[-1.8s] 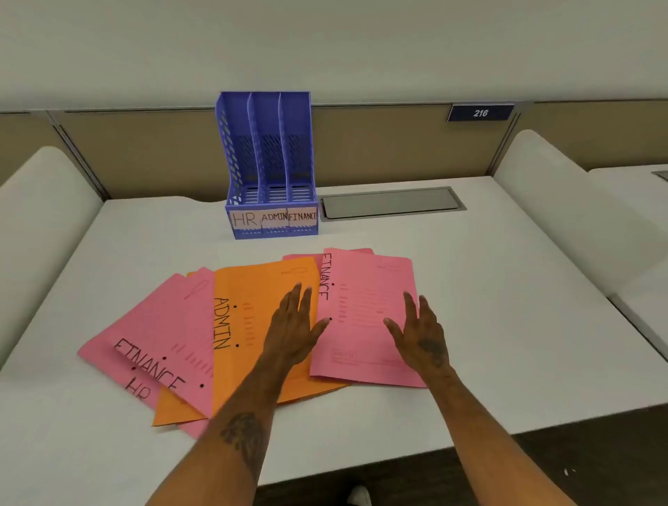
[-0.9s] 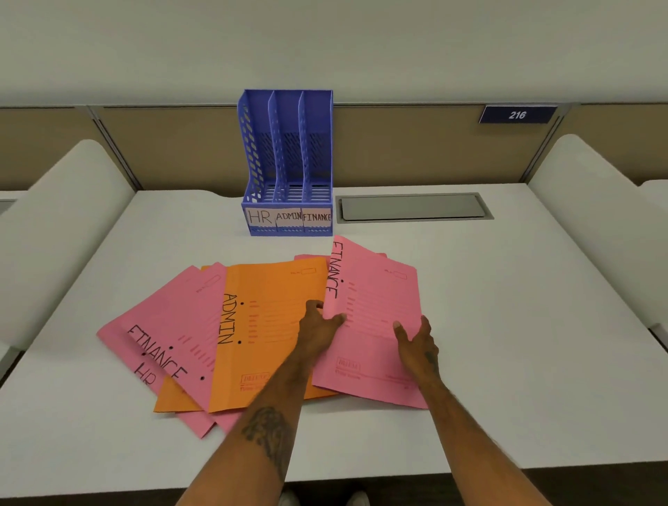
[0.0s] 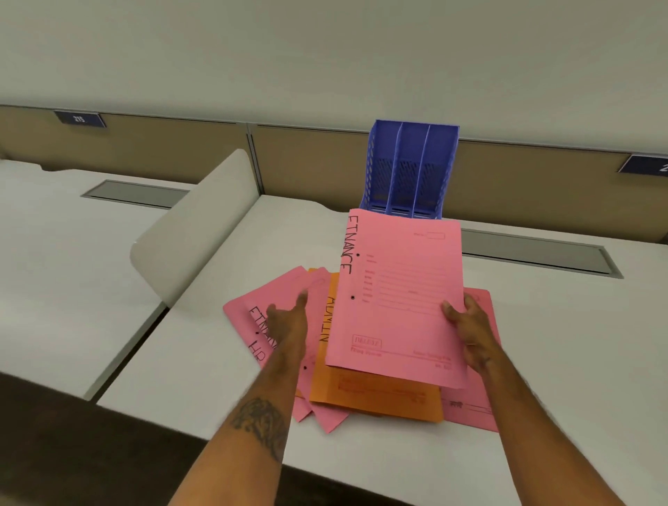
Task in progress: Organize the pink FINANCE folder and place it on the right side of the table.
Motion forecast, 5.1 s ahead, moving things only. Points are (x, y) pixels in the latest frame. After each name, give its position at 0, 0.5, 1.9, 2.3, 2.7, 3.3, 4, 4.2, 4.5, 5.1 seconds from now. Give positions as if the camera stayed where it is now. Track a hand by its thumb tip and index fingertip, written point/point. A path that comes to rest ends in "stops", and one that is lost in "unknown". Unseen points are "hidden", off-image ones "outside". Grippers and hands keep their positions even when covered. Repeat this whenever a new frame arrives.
pink FINANCE folder: (400, 297) (411, 307) (443, 292) (461, 295) hidden hidden hidden hidden hidden hidden
pink FINANCE folder: (308, 339) (303, 336) (356, 278) (389, 298) (412, 306) (565, 345) outside (667, 411) (662, 408) outside
left hand: (306, 292)/(275, 308) (294, 344)/(265, 351) (309, 240)/(318, 248) (338, 253)/(346, 247) (367, 255)/(371, 242) (515, 320)/(512, 290) (639, 389)/(610, 368) (640, 392)/(615, 372) (642, 390)/(620, 374) (549, 344)/(517, 300)
right hand: (441, 303)/(446, 291) (453, 309)/(458, 298) (450, 291)/(449, 279) (461, 295)/(445, 299) (470, 307)/(468, 300) (645, 354)/(632, 350) outside outside outside (650, 349)/outside

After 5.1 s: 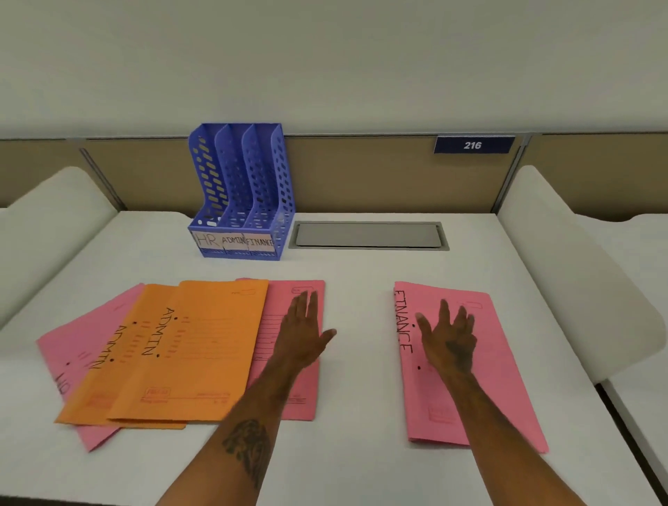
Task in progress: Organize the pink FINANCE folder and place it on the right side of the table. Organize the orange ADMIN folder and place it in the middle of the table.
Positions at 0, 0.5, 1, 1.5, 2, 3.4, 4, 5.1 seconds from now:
orange ADMIN folder: (198, 347) (198, 347) (198, 347) (195, 351) (188, 325) (224, 307) (232, 303) hidden
orange ADMIN folder: (120, 357) (120, 357) (120, 357) (120, 357) (120, 357) (148, 350) (84, 279) (202, 316)
left hand: (335, 327)/(310, 289) (194, 339)/(181, 298) (158, 346)/(151, 317) (161, 351)/(146, 338) (147, 314)/(148, 312) (110, 349)/(99, 352) (20, 271)/(24, 264) (161, 319)/(170, 293)
right hand: (420, 316)/(446, 303) (271, 320)/(304, 301) (212, 344)/(246, 325) (206, 344)/(243, 331) (211, 306)/(252, 300) (247, 297)/(259, 291) (252, 293)/(268, 286) (238, 300)/(252, 294)

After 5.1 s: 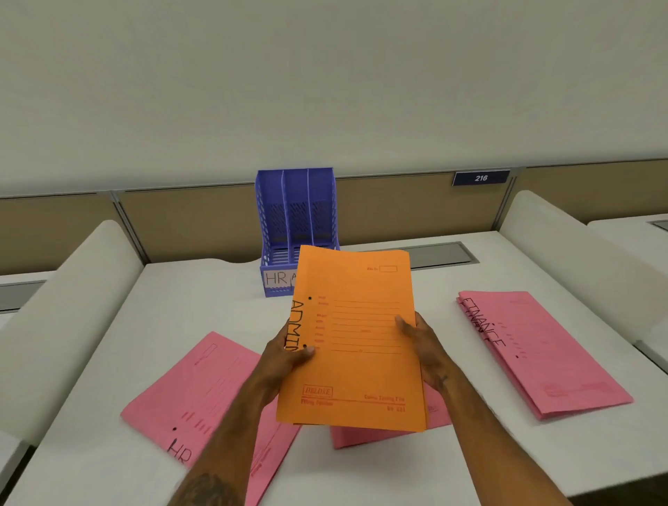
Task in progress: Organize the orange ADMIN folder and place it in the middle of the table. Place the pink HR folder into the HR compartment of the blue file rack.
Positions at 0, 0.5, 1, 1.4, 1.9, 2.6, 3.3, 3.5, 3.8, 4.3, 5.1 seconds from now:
orange ADMIN folder: (353, 338) (413, 323) (455, 331) (462, 336) (446, 343) (453, 350) (442, 359) (441, 358) (431, 359) stops
dark pink HR folder: (381, 433) (381, 433) (375, 366) (367, 363) (319, 377) (314, 383) (314, 383) (314, 383) (314, 383) (314, 383) (292, 377)
left hand: (317, 347)/(310, 323) (344, 313)/(353, 320) (372, 399)/(328, 392) (341, 385)/(324, 384) (304, 392)/(269, 387) (405, 347)/(402, 348) (395, 360)/(386, 361) (391, 354)/(370, 350) (343, 357)/(312, 343) (293, 388)/(256, 371) (248, 380)/(229, 374)
right hand: (396, 315)/(391, 311) (436, 316)/(437, 302) (475, 321)/(472, 308) (481, 327)/(477, 313) (466, 333)/(462, 320) (467, 339)/(468, 328) (461, 349)/(475, 338) (460, 342)/(469, 332) (390, 340)/(397, 318) (324, 378)/(335, 350) (324, 349)/(322, 354)

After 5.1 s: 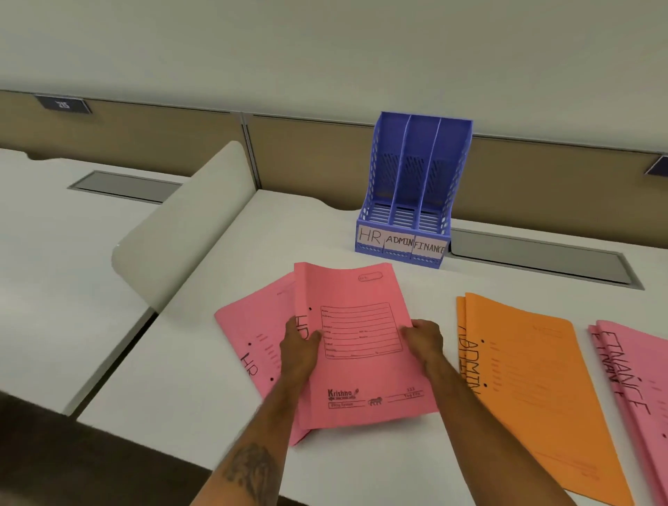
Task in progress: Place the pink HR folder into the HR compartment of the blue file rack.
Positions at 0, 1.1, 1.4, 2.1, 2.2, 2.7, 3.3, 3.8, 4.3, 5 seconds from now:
dark pink HR folder: (360, 342) (317, 351) (357, 339) (365, 347) (364, 346) (361, 346) (376, 320) (391, 239) (398, 191) (374, 139)
left hand: (319, 330)/(304, 317) (275, 351)/(252, 341) (319, 322)/(305, 305) (334, 324)/(328, 312) (332, 322)/(320, 310) (329, 334)/(318, 324) (340, 322)/(338, 282) (368, 275)/(362, 242) (372, 255)/(364, 220) (372, 252)/(357, 207)
right hand: (401, 327)/(397, 331) (362, 322)/(364, 319) (401, 325)/(411, 321) (413, 354)/(425, 347) (411, 352)/(431, 344) (396, 356)/(417, 347) (406, 339)/(427, 329) (383, 148)/(450, 119) (405, 133)/(436, 118) (382, 70)/(408, 38)

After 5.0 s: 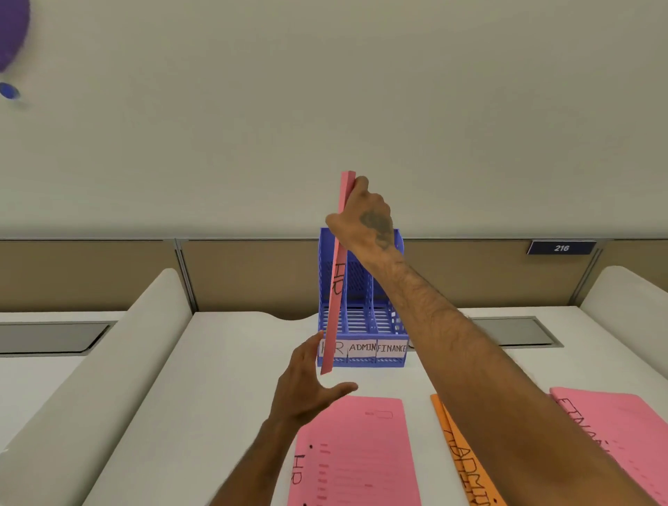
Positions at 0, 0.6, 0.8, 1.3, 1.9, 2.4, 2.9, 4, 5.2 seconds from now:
dark pink HR folder: (338, 271) (332, 241) (329, 248) (324, 267) (323, 274) stops
light pink HR folder: (355, 459) (355, 459) (355, 459) (355, 459) (355, 459) (355, 459) (355, 459) (357, 475) (360, 313)
left hand: (356, 382)/(327, 332) (338, 362)/(319, 324) (337, 367)/(318, 328) (335, 370)/(316, 329) (333, 370)/(312, 331) (328, 422)/(301, 377) (324, 505)/(303, 450) (340, 487)/(318, 465) (347, 311)/(327, 272)
right hand: (337, 216)/(355, 191) (328, 225)/(339, 204) (324, 239)/(335, 217) (322, 266)/(330, 239) (309, 283)/(337, 255) (335, 357)/(361, 325) (362, 479)/(390, 438) (385, 498)/(407, 475) (362, 245)/(366, 216)

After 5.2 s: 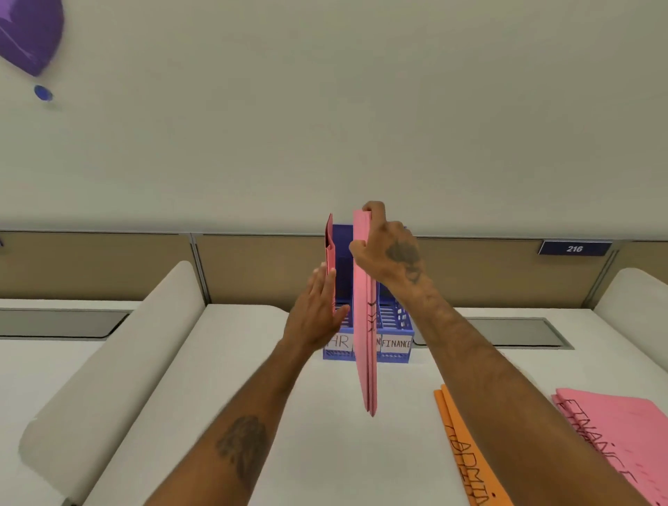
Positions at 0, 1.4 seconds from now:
light pink HR folder: (365, 308) (346, 283)
left hand: (350, 303)/(332, 265) (332, 266)/(328, 240)
right hand: (364, 238)/(369, 210) (336, 252)/(347, 236)

